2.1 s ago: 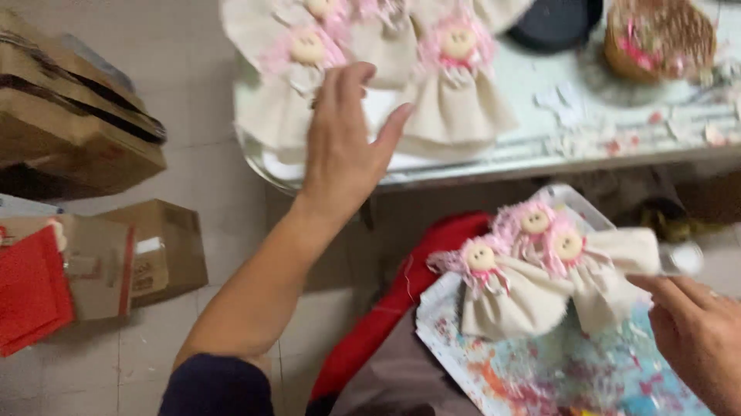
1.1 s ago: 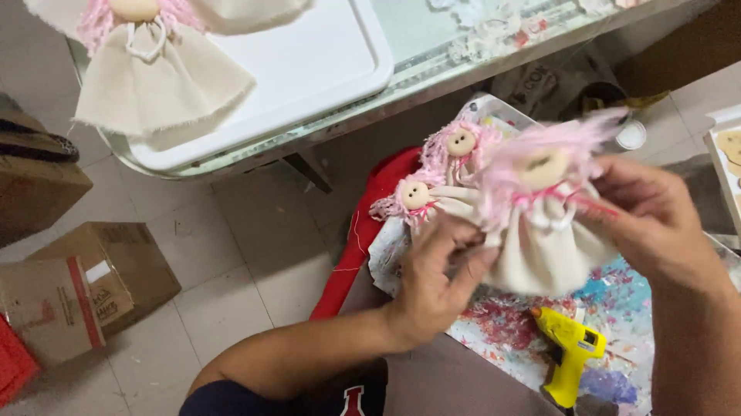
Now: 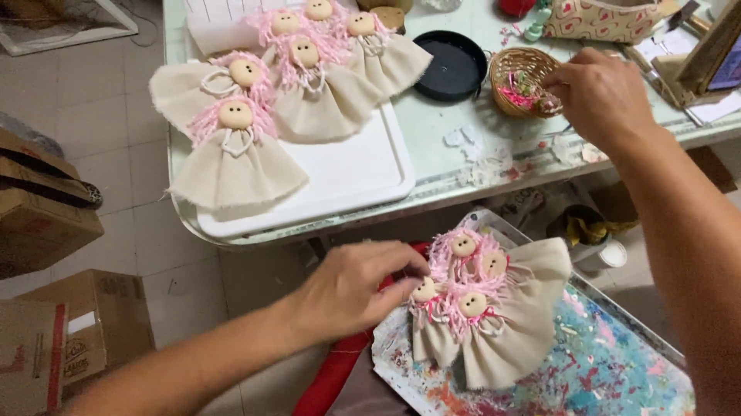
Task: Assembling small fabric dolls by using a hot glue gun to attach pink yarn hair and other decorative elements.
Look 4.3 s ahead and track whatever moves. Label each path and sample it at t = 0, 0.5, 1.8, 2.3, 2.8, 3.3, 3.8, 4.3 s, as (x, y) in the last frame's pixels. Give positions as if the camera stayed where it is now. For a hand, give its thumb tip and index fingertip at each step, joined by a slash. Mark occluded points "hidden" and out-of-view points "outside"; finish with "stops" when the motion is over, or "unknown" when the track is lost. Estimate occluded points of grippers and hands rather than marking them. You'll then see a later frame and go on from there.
cream fabric doll with pink yarn hair: (315, 90) (315, 90) (463, 329) outside outside outside outside outside
small pink ribbon bow: hidden hidden (584, 60) (601, 362) (607, 377) stops
left hand: (419, 280)/(425, 269) (292, 37)/(280, 18) (447, 311)/(458, 280) (513, 409)/(508, 385) outside outside outside outside
right hand: (546, 87)/(545, 81) (525, 84)/(515, 71) (605, 53)/(618, 48) (608, 360)/(604, 354) outside outside outside outside

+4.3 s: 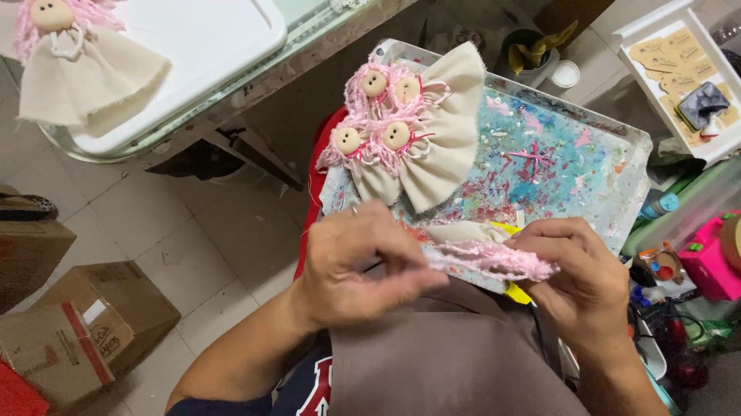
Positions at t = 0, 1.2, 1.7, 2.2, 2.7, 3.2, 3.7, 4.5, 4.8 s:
cream fabric doll with pink yarn hair: (484, 252) (472, 288) (478, 263) (467, 259) (466, 258) (443, 275) (432, 277) (431, 247) (434, 249)
yellow hot glue gun: (514, 257) (514, 257) (514, 257) (514, 257) (514, 257) (514, 257) (514, 257) (571, 266) (567, 331)
left hand: (452, 290)/(435, 279) (435, 225)/(450, 199) (441, 247)/(446, 234) (441, 249)/(448, 240) (445, 258)/(442, 248) (436, 252)/(439, 261) (423, 259)/(431, 259) (435, 250)/(437, 244) (445, 254)/(441, 246)
right hand: (513, 264)/(514, 245) (483, 299)/(479, 269) (485, 279)/(483, 250) (480, 271)/(467, 248) (481, 270)/(467, 251) (468, 273)/(447, 259) (531, 259)/(552, 264) (549, 290)/(548, 268) (555, 361)/(565, 324)

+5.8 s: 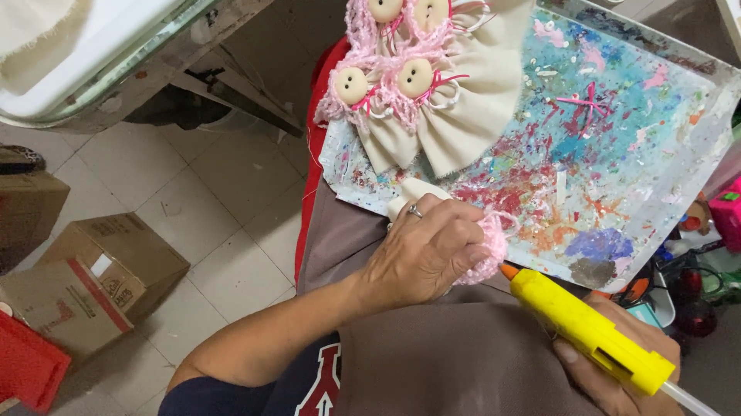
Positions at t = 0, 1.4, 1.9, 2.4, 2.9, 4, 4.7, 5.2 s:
cream fabric doll with pink yarn hair: (463, 236) (460, 237) (458, 237) (458, 238) (458, 239) (520, 281) (518, 267) (523, 260)
yellow hot glue gun: (588, 329) (570, 346) (549, 342) (545, 348) (535, 335) (704, 255) (675, 268) (701, 272)
left hand: (482, 253)/(478, 239) (484, 254)/(478, 238) (484, 255)/(477, 239) (484, 256)/(476, 241) (484, 255)/(478, 241) (516, 270)/(524, 270) (525, 275)/(510, 269) (512, 274)/(501, 269)
right hand: (556, 343)/(557, 322) (558, 344)/(581, 357) (552, 342)/(575, 357) (551, 338)/(571, 361) (549, 342)/(564, 352) (551, 312)/(586, 240) (525, 290)/(574, 247) (539, 282)/(586, 252)

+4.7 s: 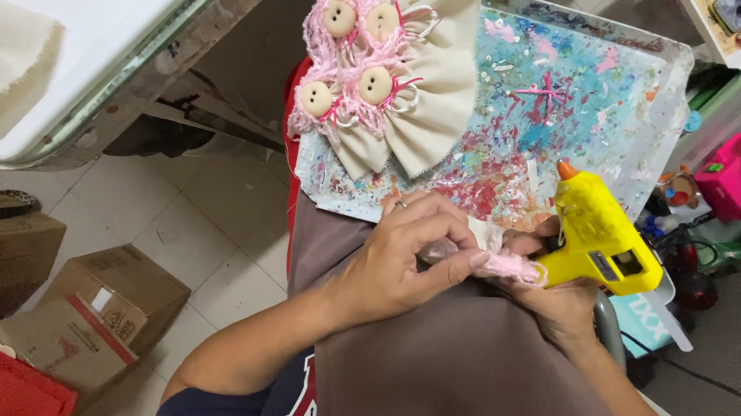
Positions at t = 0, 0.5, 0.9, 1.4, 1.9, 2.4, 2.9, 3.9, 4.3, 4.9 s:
cream fabric doll with pink yarn hair: (486, 254) (490, 247) (489, 247) (503, 240) (510, 245) (494, 247) (502, 243) (498, 229) (505, 247) (488, 252)
yellow hot glue gun: (600, 235) (611, 233) (617, 231) (627, 228) (635, 222) (639, 207) (675, 196) (733, 216) (618, 192) (604, 209)
left hand: (480, 259)/(469, 255) (472, 259)/(465, 257) (472, 262)/(463, 263) (495, 285)/(514, 260) (498, 275)/(502, 255) (475, 241)/(484, 214) (483, 242)/(485, 215) (487, 244)/(471, 214) (494, 255)/(471, 217) (470, 202)/(469, 195)
right hand: (501, 277)/(543, 230) (511, 267)/(554, 233) (530, 253)/(559, 232) (599, 237)/(575, 228) (569, 252)/(571, 224) (539, 241)/(586, 201) (539, 227)/(596, 190) (584, 230)/(629, 204) (520, 239)/(559, 201) (507, 256)/(537, 216)

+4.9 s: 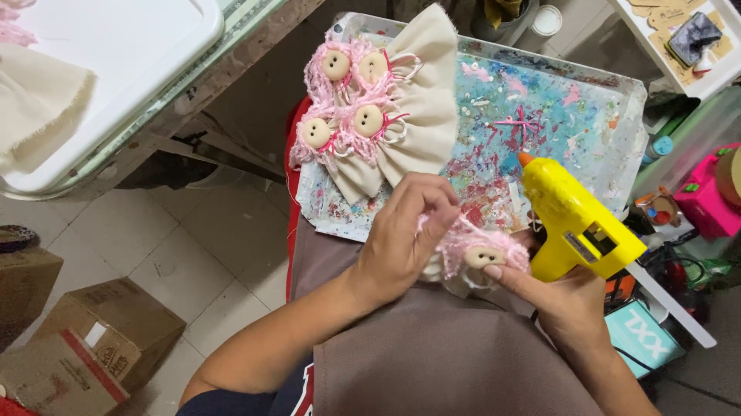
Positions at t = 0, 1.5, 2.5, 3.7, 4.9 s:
yellow hot glue gun: (573, 222) (602, 279) (568, 302) (554, 308) (577, 220)
left hand: (450, 216)/(451, 212) (461, 258)/(471, 223) (450, 258)/(475, 233) (453, 257)/(478, 234) (468, 279)/(471, 237)
right hand: (492, 269)/(517, 231) (565, 305)/(542, 273) (540, 325)/(538, 300) (525, 333)/(522, 302) (496, 256)/(528, 223)

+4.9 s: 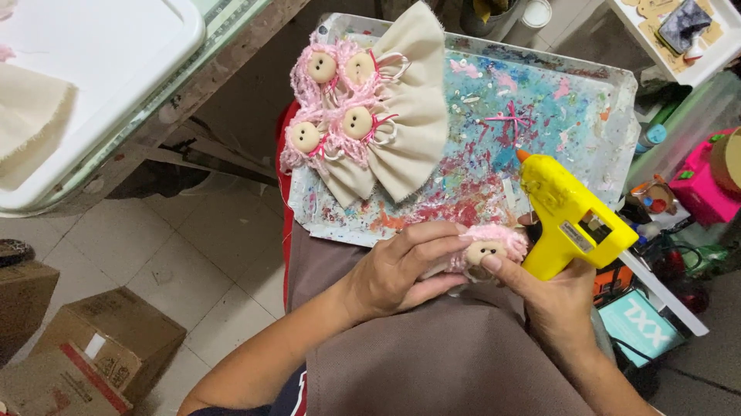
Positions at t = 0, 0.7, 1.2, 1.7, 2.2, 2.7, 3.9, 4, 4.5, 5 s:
cream fabric doll with pink yarn hair: (476, 261) (473, 263) (481, 253) (479, 250) (470, 252) (477, 246) (456, 232) (450, 234) (452, 240) (451, 240)
yellow hot glue gun: (570, 216) (585, 226) (590, 219) (593, 204) (580, 200) (579, 177) (584, 188) (570, 192) (569, 188) (574, 183)
left hand: (462, 280)/(463, 238) (462, 305)/(455, 246) (464, 267)/(465, 230) (446, 265)/(457, 197) (447, 257)/(434, 206) (457, 247)/(458, 191) (436, 244)/(447, 218) (450, 242)/(456, 221) (455, 237)/(458, 226) (460, 251)/(453, 229)
right hand: (489, 255)/(521, 221) (496, 264)/(532, 228) (494, 267)/(527, 226) (502, 254)/(544, 212) (501, 248)/(535, 209) (500, 239)/(537, 190) (496, 237)/(538, 195) (497, 242)/(533, 197) (502, 249)/(524, 203) (500, 239)/(528, 201)

